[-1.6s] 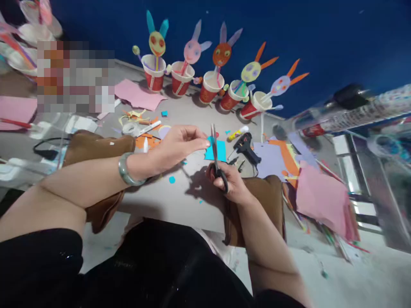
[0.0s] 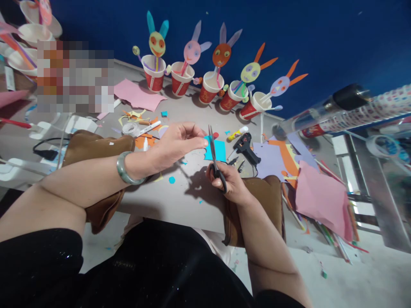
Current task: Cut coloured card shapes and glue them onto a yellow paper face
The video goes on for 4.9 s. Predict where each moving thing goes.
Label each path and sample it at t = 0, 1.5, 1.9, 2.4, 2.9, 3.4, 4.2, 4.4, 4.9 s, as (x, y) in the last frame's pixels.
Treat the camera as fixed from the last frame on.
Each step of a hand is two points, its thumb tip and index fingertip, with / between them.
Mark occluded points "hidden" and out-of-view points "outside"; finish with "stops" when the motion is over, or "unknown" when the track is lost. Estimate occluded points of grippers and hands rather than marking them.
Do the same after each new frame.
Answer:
black-handled scissors: (215, 163) (215, 163) (214, 163) (214, 162) (224, 158) (226, 157) (228, 155) (228, 156) (232, 155)
small turquoise card circle: (207, 139) (206, 138) (206, 137) (205, 136) (203, 139) hidden hidden hidden (174, 173)
small turquoise card circle: (171, 180) (171, 180) (171, 180) (171, 180) (171, 180) (171, 180) (171, 180) (177, 176) (191, 166)
left hand: (209, 143)/(202, 142) (207, 140)/(200, 141) (206, 140)/(198, 140) (205, 138)/(198, 139) (201, 136)/(199, 141) (173, 166)/(170, 172) (170, 176)/(176, 181) (172, 174)/(170, 179) (201, 167)/(202, 166)
right hand: (212, 182)/(213, 181) (211, 183)/(212, 181) (211, 182)/(212, 181) (211, 182)/(212, 181) (220, 178)/(218, 179) (221, 176)/(220, 177) (224, 173)/(220, 173) (223, 173)/(219, 174) (226, 171)/(222, 173)

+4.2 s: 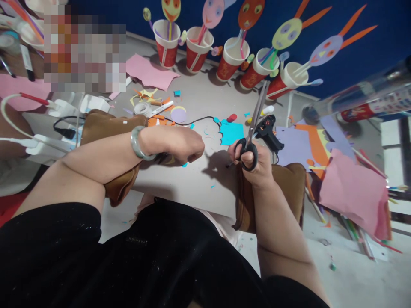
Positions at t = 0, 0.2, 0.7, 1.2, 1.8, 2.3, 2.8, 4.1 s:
black-handled scissors: (250, 135) (249, 136) (254, 136) (250, 136) (249, 137) (248, 137) (250, 136) (237, 142)
small turquoise card circle: (184, 165) (190, 161) (206, 150) (225, 136) (229, 145) (231, 147) (231, 131) (236, 120)
left hand: (182, 158)/(189, 164) (185, 157)/(183, 161) (217, 149)/(218, 148) (232, 139)/(231, 128) (225, 147)/(229, 140) (230, 149)/(225, 150) (236, 134)/(227, 136) (245, 120)/(225, 127)
right hand: (244, 155)/(237, 157) (243, 154)/(237, 157) (247, 153)/(239, 157) (232, 147)/(235, 155) (223, 152)/(233, 152) (223, 151)/(234, 154) (234, 151)/(237, 153) (233, 161)/(226, 160)

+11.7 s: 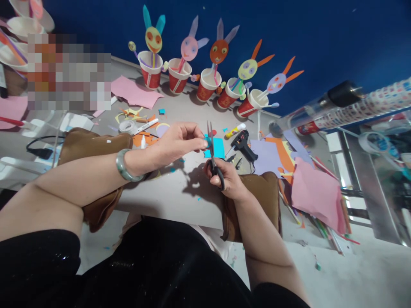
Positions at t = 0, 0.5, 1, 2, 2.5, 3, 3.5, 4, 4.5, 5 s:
left hand: (208, 143)/(201, 144) (210, 142)/(201, 143) (208, 144)/(201, 144) (207, 143)/(200, 142) (209, 133)/(201, 141) (208, 143)/(200, 143) (207, 142)/(199, 142) (207, 142)/(199, 141) (209, 127)/(201, 139) (209, 140)/(199, 140)

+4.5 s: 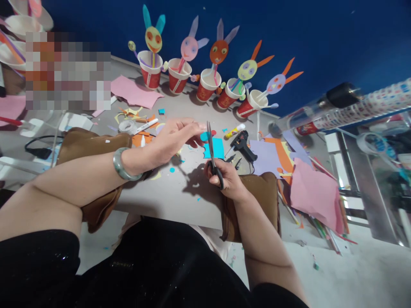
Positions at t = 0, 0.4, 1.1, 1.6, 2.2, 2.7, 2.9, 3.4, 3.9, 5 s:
left hand: (209, 128)/(201, 140) (209, 141)/(198, 141) (207, 139)/(198, 140) (212, 134)/(201, 139) (206, 143)/(200, 144) stops

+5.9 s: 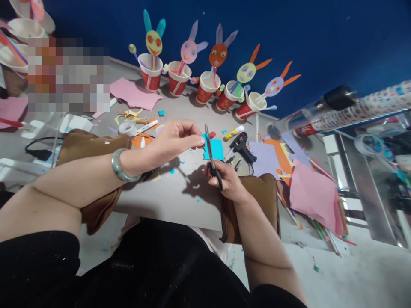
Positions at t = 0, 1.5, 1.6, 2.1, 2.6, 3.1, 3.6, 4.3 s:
left hand: (206, 139)/(199, 143) (203, 139)/(197, 142) (203, 138)/(197, 142) (206, 141)/(198, 141) (202, 139)/(197, 140) (201, 137)/(197, 138) stops

